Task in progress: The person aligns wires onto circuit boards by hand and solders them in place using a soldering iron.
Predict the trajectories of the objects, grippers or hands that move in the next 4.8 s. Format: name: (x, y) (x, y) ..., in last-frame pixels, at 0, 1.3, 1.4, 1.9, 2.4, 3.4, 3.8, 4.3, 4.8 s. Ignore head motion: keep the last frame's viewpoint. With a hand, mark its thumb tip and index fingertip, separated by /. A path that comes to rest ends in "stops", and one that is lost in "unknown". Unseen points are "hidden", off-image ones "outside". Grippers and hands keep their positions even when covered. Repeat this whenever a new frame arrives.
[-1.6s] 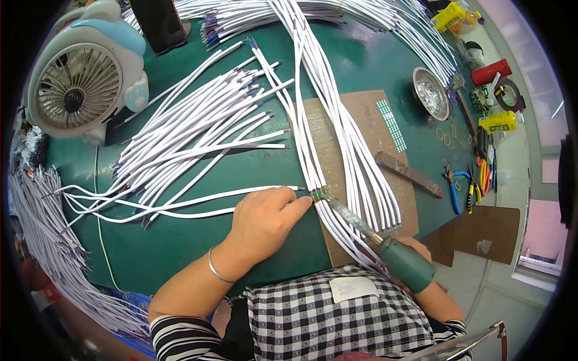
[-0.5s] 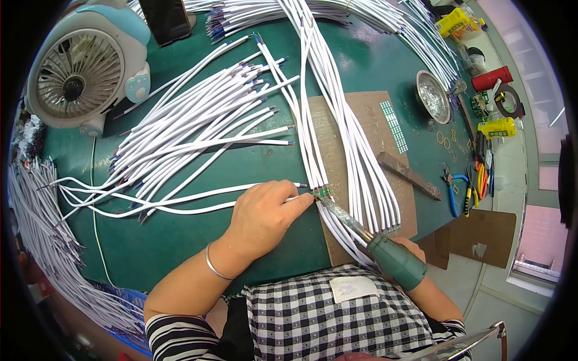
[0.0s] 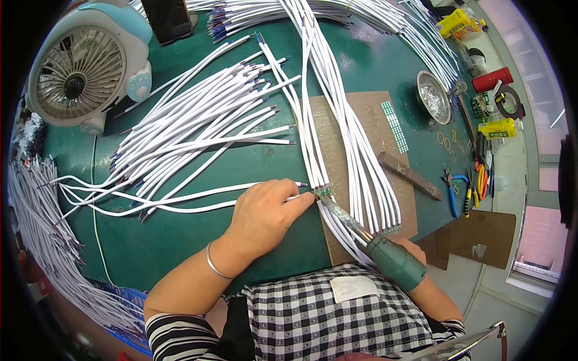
green soldering gun: (385, 250) (429, 219) (435, 212) (421, 180) (423, 182) (444, 182) (408, 171) (455, 150) (400, 154)
loose white cable: (203, 195) (205, 194) (204, 193) (213, 188) (226, 176) (224, 173) (206, 179) stops
left hand: (294, 205)/(306, 198) (294, 204)/(307, 199) (291, 205)/(305, 199) (305, 201)/(316, 196) (311, 201)/(317, 194) (315, 202)/(314, 191) (317, 203)/(314, 204) (310, 196)/(306, 208) (317, 195)/(313, 208)
right hand: (371, 263)/(382, 241) (423, 248)/(406, 223) (430, 242)/(405, 217) (428, 208)/(398, 192) (427, 205)/(403, 188) (446, 205)/(428, 187) (412, 195)/(386, 175) (442, 181)/(423, 165) (396, 192)/(377, 153)

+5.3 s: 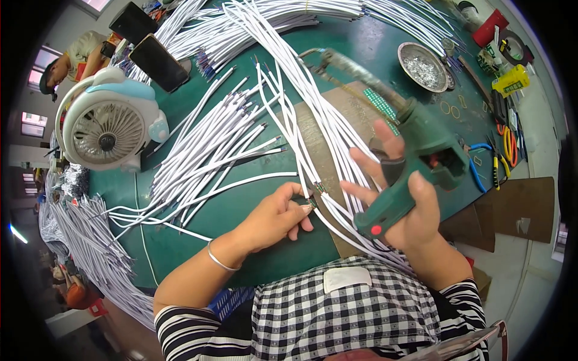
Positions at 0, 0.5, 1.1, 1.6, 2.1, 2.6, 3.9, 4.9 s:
green soldering gun: (420, 129) (386, 139) (410, 152) (479, 147) (545, 216) (550, 231) (418, 234) (405, 246)
single circuit board with white cables: (312, 202) (312, 209) (309, 192) (290, 185) (306, 193) (319, 199) stops
circuit board strip with white cables: (320, 188) (337, 173) (328, 177) stops
left hand: (308, 205)/(313, 205) (311, 213)/(313, 210) (301, 200)/(301, 186) (281, 183)/(285, 180) outside (313, 214)/(316, 205) (314, 207)/(311, 207) (314, 207)/(309, 208)
right hand: (415, 170)/(393, 124) (384, 169)/(375, 138) (409, 187)/(389, 144) (479, 168)/(460, 138) (552, 225)/(553, 198) unknown

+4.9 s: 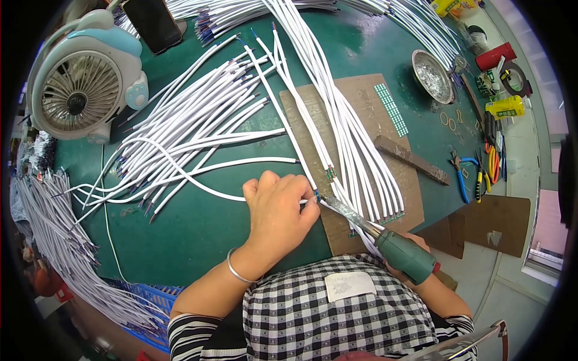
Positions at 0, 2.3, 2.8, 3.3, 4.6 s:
green soldering gun: (395, 247) (395, 248) (394, 248) (392, 250) (460, 215)
single circuit board with white cables: (317, 196) (317, 196) (317, 195) (317, 195) (317, 214)
left hand: (309, 201)/(304, 202) (308, 201)/(305, 201) (309, 201)/(305, 200) (309, 201)/(305, 200) (319, 201)/(315, 184)
right hand: (382, 261)/(383, 246) (379, 256)/(383, 252) (381, 258)/(384, 251) (378, 260)/(377, 245) (449, 236)/(445, 212)

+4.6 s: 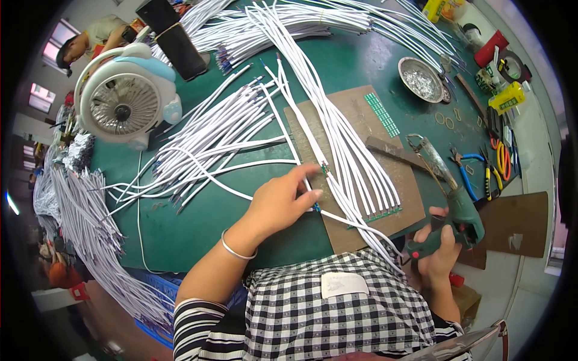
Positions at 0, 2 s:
single circuit board with white cables: (316, 208) (105, 342)
right hand: (448, 227)/(444, 206) (472, 189)/(462, 173)

